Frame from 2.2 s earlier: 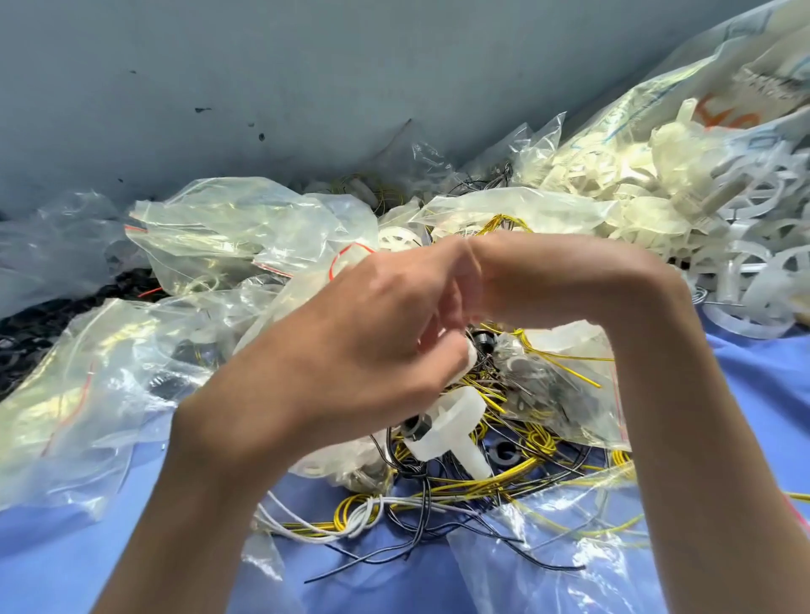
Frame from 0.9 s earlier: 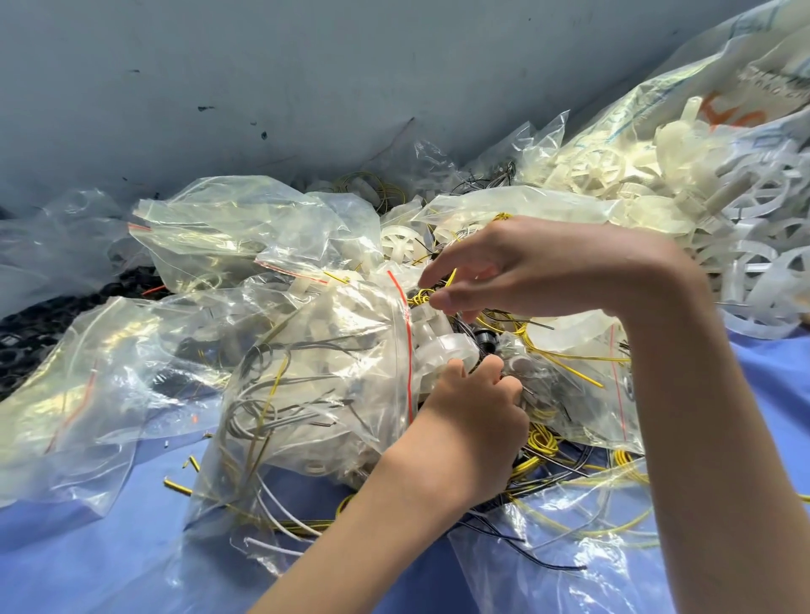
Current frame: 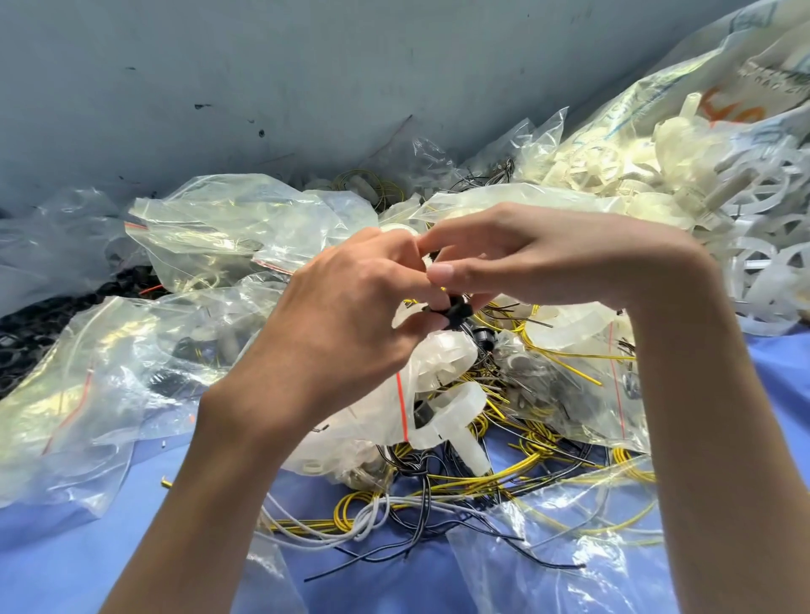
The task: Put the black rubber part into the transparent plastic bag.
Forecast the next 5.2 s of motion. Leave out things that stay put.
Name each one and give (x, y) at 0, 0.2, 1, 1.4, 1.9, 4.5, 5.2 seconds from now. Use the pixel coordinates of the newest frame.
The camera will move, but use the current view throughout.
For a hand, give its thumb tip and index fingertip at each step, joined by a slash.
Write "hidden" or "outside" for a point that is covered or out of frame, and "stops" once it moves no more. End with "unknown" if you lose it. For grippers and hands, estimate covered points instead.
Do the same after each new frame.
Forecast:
large clear zip bag with parts and cables: (335, 411) (335, 411) (321, 395) (316, 401) (292, 388) (386, 436) (355, 435)
black rubber part: (457, 311) (448, 315) (412, 331) (389, 334) (360, 339) (446, 469) (415, 550)
left hand: (455, 315)/(464, 298) (443, 308)/(447, 294) (361, 260)/(380, 281) (344, 249)/(361, 245) (292, 214)/(330, 209) (385, 231)/(413, 274) (352, 359)/(293, 320)
right hand: (422, 283)/(403, 286) (424, 317)/(397, 292) (373, 322)/(367, 299) (353, 344)/(338, 336) (368, 319)/(358, 315) (391, 321)/(423, 341) (479, 214)/(473, 272)

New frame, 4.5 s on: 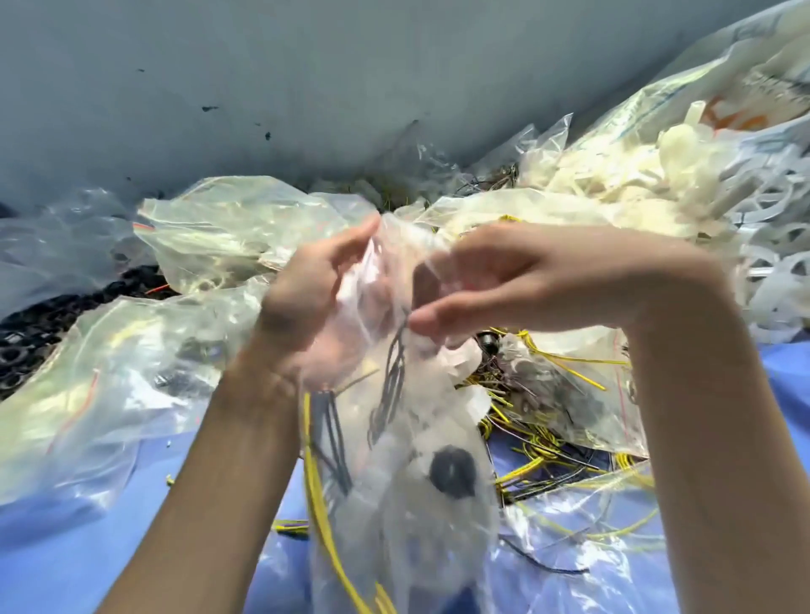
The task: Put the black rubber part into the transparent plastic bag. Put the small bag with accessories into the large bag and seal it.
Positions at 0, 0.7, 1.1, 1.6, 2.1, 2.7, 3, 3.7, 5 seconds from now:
large clear zip bag with parts and cables: (395, 437) (370, 434) (431, 455) (427, 460) (431, 455) (433, 468) (433, 468) (433, 468) (444, 460)
black rubber part: (452, 471) (425, 548) hidden hidden hidden hidden hidden hidden hidden
small clear bag of metal accessories: (567, 390) (567, 390) (567, 390) (567, 390) (567, 381) (533, 245) (470, 249) (403, 204) (438, 208)
left hand: (394, 236)/(421, 278) (364, 361)/(307, 321) (369, 347)/(316, 350) (356, 316)/(290, 355) (359, 320)/(333, 351) (484, 277)/(449, 226) (467, 258)/(461, 250) (428, 211)/(425, 262) (405, 323)/(403, 336)
right hand: (400, 324)/(431, 344) (491, 220)/(482, 276) (440, 288)/(462, 295) (500, 359)/(496, 354) (483, 338)/(499, 340) (518, 91)/(538, 112) (451, 120)/(473, 133) (403, 276)/(429, 272) (415, 217)/(423, 214)

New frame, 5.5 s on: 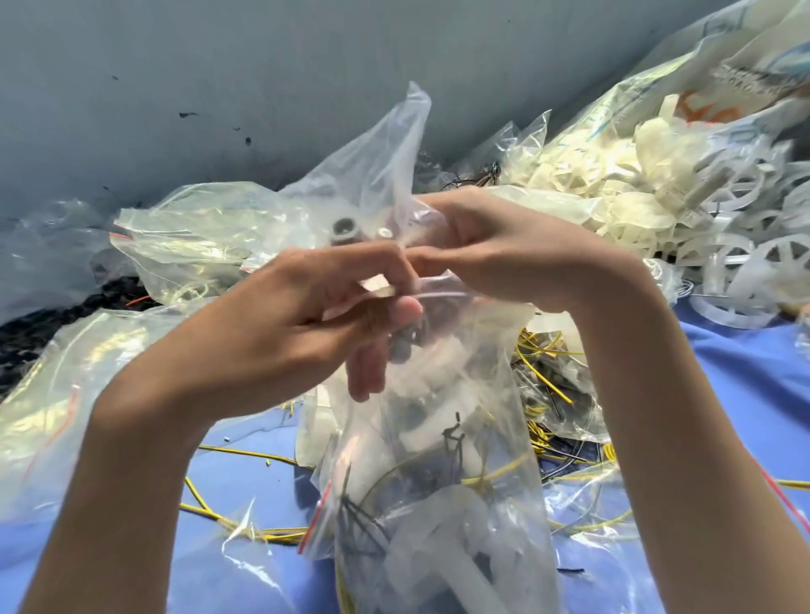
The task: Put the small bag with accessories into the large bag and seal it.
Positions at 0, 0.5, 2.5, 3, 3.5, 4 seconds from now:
large clear zip bag with parts and cables: (443, 462) (437, 460) (407, 456) (415, 445) (413, 452) (402, 435)
small clear bag of metal accessories: (373, 209) (428, 340) (420, 467) (422, 457) (419, 464) (415, 453)
left hand: (431, 305)/(411, 324) (441, 322)/(420, 330) (412, 286)/(370, 307) (352, 271)/(333, 285) (284, 328)/(302, 332) (273, 300)/(271, 296)
right hand: (382, 266)/(387, 277) (435, 304)/(458, 359) (396, 314)/(411, 354) (428, 290)/(442, 277) (478, 301)/(470, 304) (486, 280)/(486, 257)

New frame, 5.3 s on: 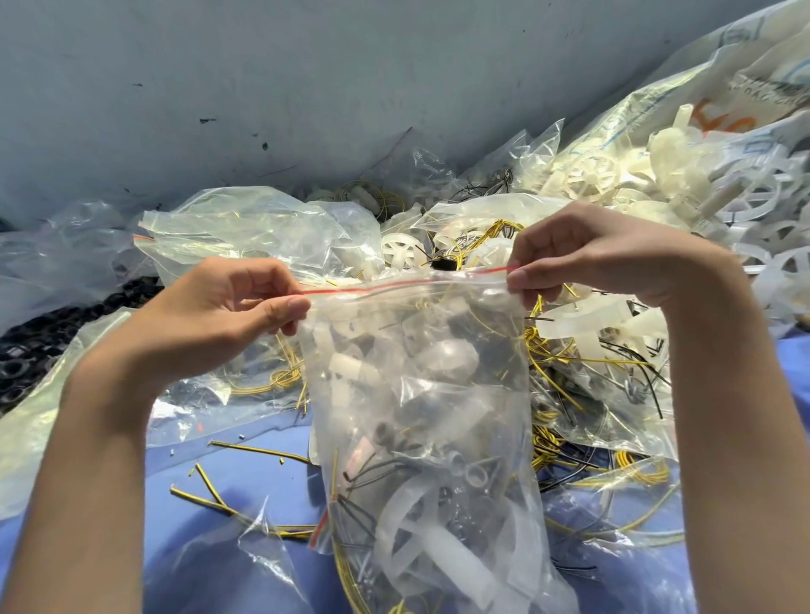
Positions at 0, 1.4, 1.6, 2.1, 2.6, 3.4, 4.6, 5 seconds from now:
left hand: (309, 306)/(308, 319) (344, 315)/(329, 319) (340, 318)/(338, 329) (341, 311)/(337, 320) (349, 314)/(347, 320) (363, 316)/(357, 325) (390, 316)/(388, 317) (399, 319)/(402, 323)
right hand: (499, 287)/(510, 297) (483, 285)/(488, 297) (483, 299)/(486, 311) (486, 298)/(491, 307) (470, 296)/(473, 307) (460, 297)/(464, 308) (449, 303)/(447, 313) (432, 308)/(433, 316)

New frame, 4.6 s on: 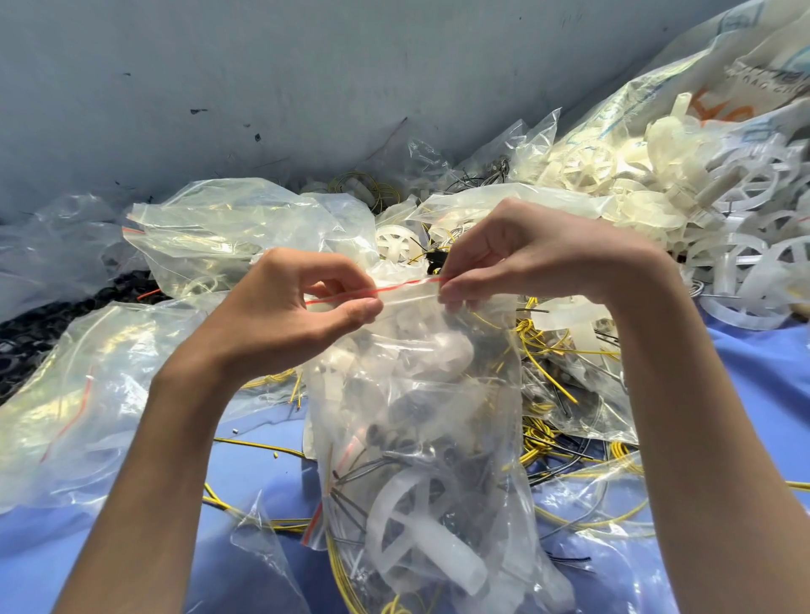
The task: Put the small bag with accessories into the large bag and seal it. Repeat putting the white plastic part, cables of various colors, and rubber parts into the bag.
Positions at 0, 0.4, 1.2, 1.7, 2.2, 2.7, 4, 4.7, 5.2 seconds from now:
large clear zip bag with parts and cables: (421, 437) (421, 438) (420, 439) (420, 434) (388, 298) (407, 171) (582, 193) stops
small clear bag of metal accessories: (428, 453) (428, 454) (427, 455) (424, 446) (390, 326) (420, 218) hidden hidden hidden
empty clear zip bag: (177, 335) (177, 335) (177, 335) (177, 335) hidden hidden (217, 330) (288, 304) (355, 195)
left hand: (382, 308)/(380, 309) (392, 311)/(394, 315) (397, 307)/(392, 314) (424, 339)/(418, 359) (324, 177)/(328, 191) (304, 174)/(306, 183) (305, 357)/(296, 359) (320, 242)/(323, 247) (274, 196)/(364, 270)
right hand: (442, 295)/(440, 305) (425, 300)/(426, 308) (404, 304)/(405, 316) (377, 270)/(382, 258) (407, 292)/(446, 294) (490, 136)/(485, 170) (424, 294)/(415, 299) (402, 286)/(389, 182) (433, 178)/(439, 190)

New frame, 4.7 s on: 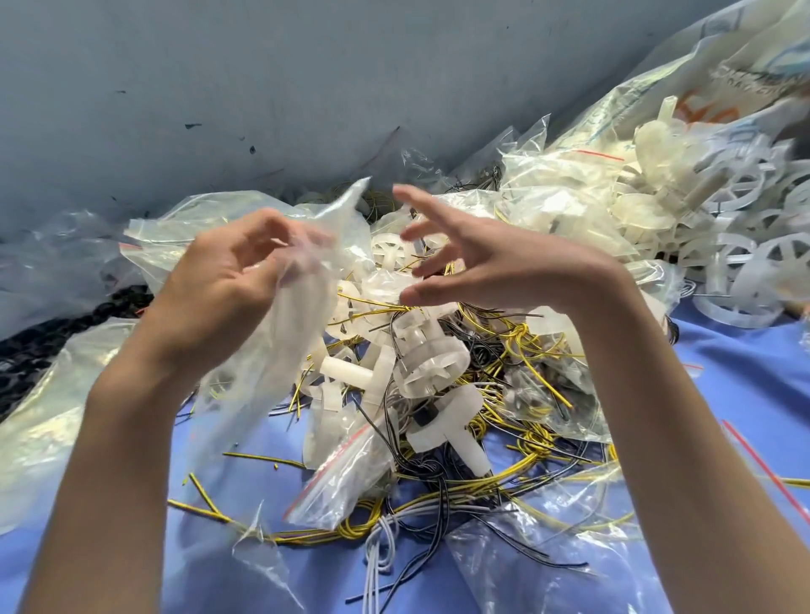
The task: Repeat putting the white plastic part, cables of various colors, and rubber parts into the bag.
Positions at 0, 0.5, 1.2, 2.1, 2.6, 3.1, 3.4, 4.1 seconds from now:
empty clear zip bag: (285, 317) (348, 209) (329, 223) (353, 252) (360, 254) (369, 267) (379, 261) (392, 266)
left hand: (315, 255)/(318, 260) (268, 215)/(359, 281) (320, 217)/(324, 244) (389, 269)/(350, 231) (385, 274)/(380, 271) (357, 238)/(357, 254) (355, 232)/(357, 246) (371, 270)/(392, 264)
right hand: (397, 296)/(382, 194) (424, 190)/(431, 201) (386, 291)/(394, 180) (396, 238)/(404, 220) (381, 258)/(387, 235) (365, 230)/(383, 201) (368, 235)/(382, 206) (415, 243)/(388, 212)

